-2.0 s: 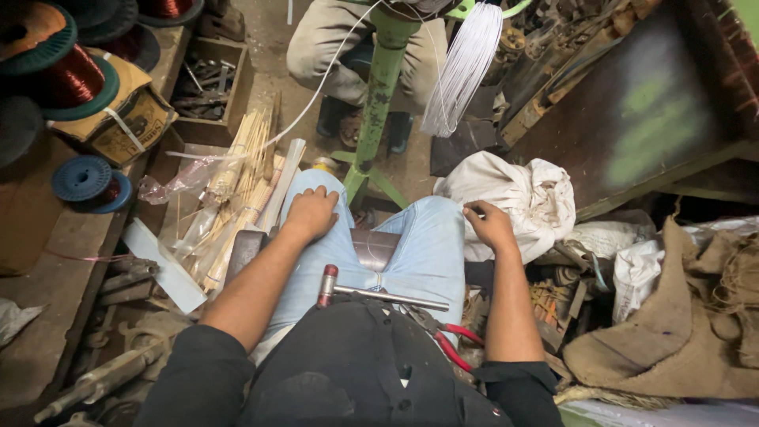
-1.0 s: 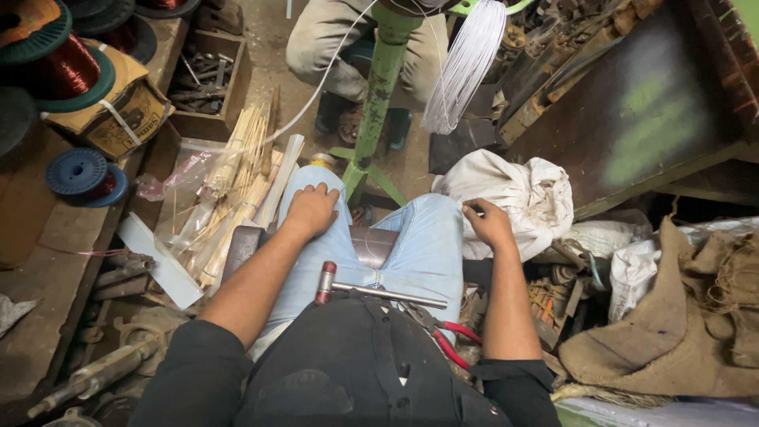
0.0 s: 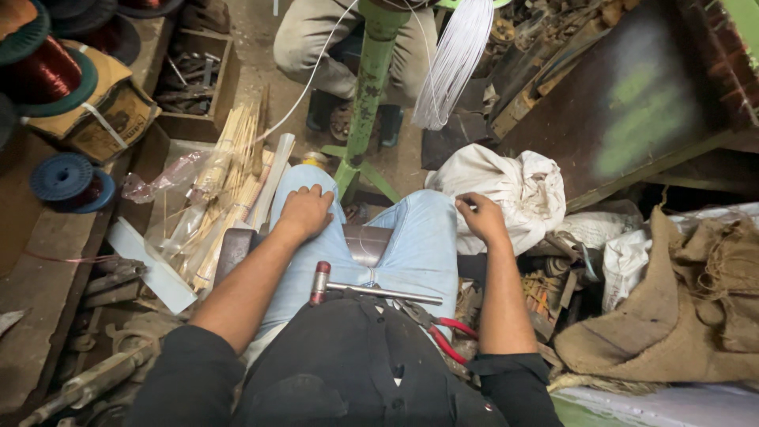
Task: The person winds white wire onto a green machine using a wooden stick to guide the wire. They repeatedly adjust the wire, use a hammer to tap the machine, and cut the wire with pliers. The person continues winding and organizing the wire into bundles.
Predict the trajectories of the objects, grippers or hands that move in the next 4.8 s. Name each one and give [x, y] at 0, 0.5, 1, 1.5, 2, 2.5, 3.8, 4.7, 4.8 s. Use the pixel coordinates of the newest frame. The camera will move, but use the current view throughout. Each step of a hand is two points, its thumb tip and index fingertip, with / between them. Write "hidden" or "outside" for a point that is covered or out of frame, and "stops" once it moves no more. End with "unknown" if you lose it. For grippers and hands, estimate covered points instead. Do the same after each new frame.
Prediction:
small white wire coil: hidden hidden hidden hidden [494, 60] [526, 31] [385, 205] [349, 229] [347, 220]
large white wire bundle: [453, 62] [455, 67] [455, 71] [448, 66] [457, 75] [424, 77] stops
left hand: [330, 218]/[328, 199] [360, 243]/[359, 229] [355, 241]/[355, 229] [358, 246]/[358, 234] [361, 245]/[361, 232] [361, 244]/[360, 233] [318, 197]/[341, 231] [332, 220]/[336, 245] [337, 226]/[338, 252]
right hand: [457, 202]/[460, 197] [467, 45]/[481, 25] [466, 18]/[465, 17] [466, 13]/[478, 3] [493, 21]/outside outside [353, 278]/[356, 261] [379, 288]/[373, 242] [369, 273]/[360, 213]

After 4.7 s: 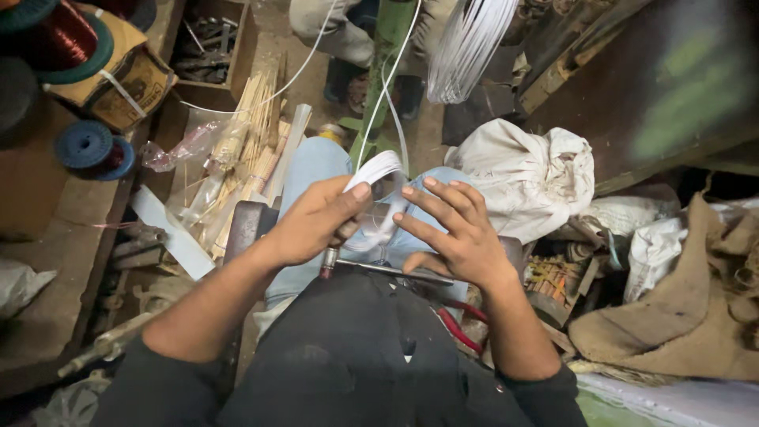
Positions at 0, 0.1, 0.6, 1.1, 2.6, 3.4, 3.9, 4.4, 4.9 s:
small white wire coil: [377, 199] [375, 190] [358, 162] [360, 161] [359, 167] [344, 174] [368, 192] [341, 161] [325, 106]
left hand: [360, 189]/[363, 215] [365, 195]/[365, 223] [336, 135]/[361, 163] [349, 180]/[372, 186] [314, 143]/[345, 93] [310, 162]/[343, 121] [321, 187]/[348, 140] [309, 153]/[355, 108] [286, 54]/[334, 16]
right hand: [404, 262]/[400, 215] [397, 246]/[390, 183] [365, 134]/[375, 114] [368, 126]/[370, 96] [369, 228]/[411, 169] [366, 199]/[387, 179] [404, 166]/[405, 180] [382, 154]/[410, 95] [390, 105]/[395, 53]

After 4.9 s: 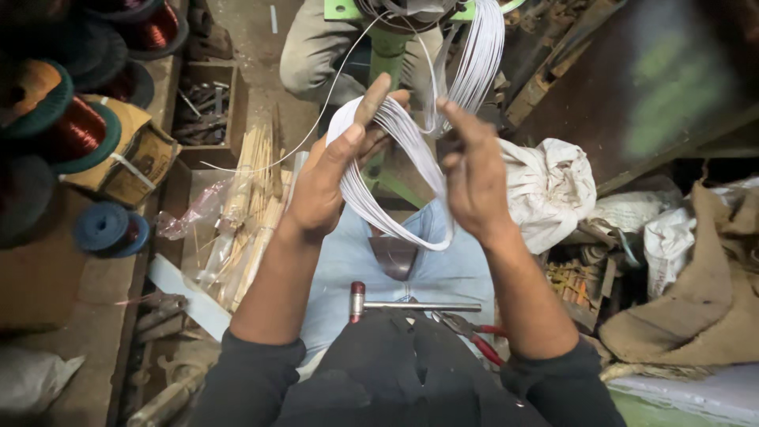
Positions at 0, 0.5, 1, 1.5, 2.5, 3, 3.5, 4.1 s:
small white wire coil: [389, 168] [366, 166] [378, 173] [383, 180] [382, 179] [381, 174] [377, 173] [385, 180]
left hand: [352, 126]/[385, 80] [336, 126]/[367, 85] [360, 137]/[386, 97] [370, 145]/[398, 106] [373, 141]/[402, 103] [372, 136]/[402, 98] [358, 136]/[386, 94] [356, 149]/[377, 102]
right hand: [440, 152]/[443, 104] [426, 76]/[405, 17] [422, 67]/[416, 9] [415, 24]/[414, 12] outside [423, 5]/[424, 4] [452, 130]/[470, 88] [509, 222]/[518, 215]

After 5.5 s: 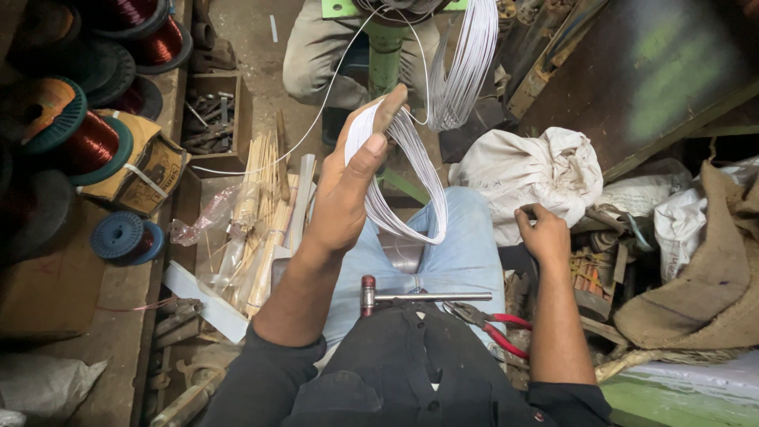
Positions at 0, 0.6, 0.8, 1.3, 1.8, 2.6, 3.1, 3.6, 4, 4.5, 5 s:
small white wire coil: [398, 172] [398, 173] [398, 172] [429, 151] [437, 123] [424, 87] [402, 137] [422, 135] [431, 126] [429, 93] [427, 78]
left hand: [373, 139]/[392, 94] [375, 138]/[394, 95] [376, 139]/[394, 96] [400, 95]/[432, 61] [426, 43]/[466, 18] outside/[453, 16] [388, 67]/[412, 99] [406, 83]/[444, 74] [417, 56]/[452, 28] [406, 10]/outside outside/[439, 22]
right hand: [517, 212]/[522, 210] [517, 212]/[522, 210] [518, 211]/[524, 208] [459, 165]/[477, 112] [462, 130]/[468, 90] [468, 81]/[467, 22] [454, 92]/[458, 69] [459, 112]/[450, 103] [455, 101]/[469, 71] [455, 95]/[463, 55] [469, 78]/[471, 17]

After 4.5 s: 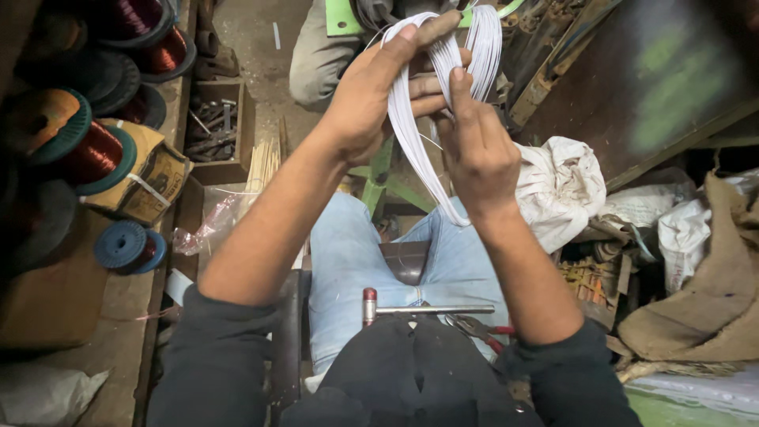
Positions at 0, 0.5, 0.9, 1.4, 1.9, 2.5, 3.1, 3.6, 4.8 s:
small white wire coil: [427, 109] [425, 95] [421, 98] [418, 108] [437, 96] [445, 106] [417, 88] [437, 83] [441, 59]
left hand: [405, 33]/[448, 21] [413, 18]/[436, 42] [373, 93]/[410, 46] [391, 50]/[394, 26] [396, 38]/[399, 17] [407, 51]/[412, 19] [384, 28]/[385, 23] [403, 33]/[398, 29] [404, 8]/[402, 9]
right hand: [452, 110]/[459, 75] [466, 93]/[467, 38] [447, 80]/[454, 28] [433, 38]/[438, 13] [450, 31]/[444, 4] [446, 39]/[445, 21] [437, 26]/[435, 17] [439, 37]/outside [447, 20]/outside

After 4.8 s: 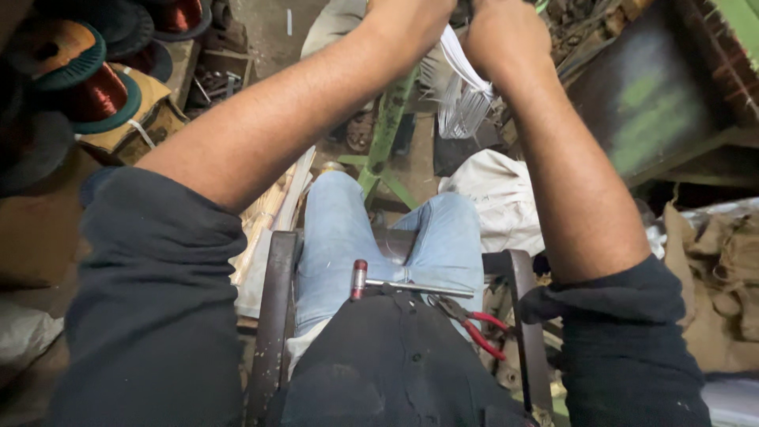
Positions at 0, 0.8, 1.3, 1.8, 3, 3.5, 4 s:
small white wire coil: [463, 59] [458, 62] [454, 48] [473, 25] [462, 33] [461, 27] [460, 19]
right hand: [473, 27]/[476, 5] [469, 46]/[473, 15] [474, 26]/outside outside [476, 19]/[482, 11] unknown

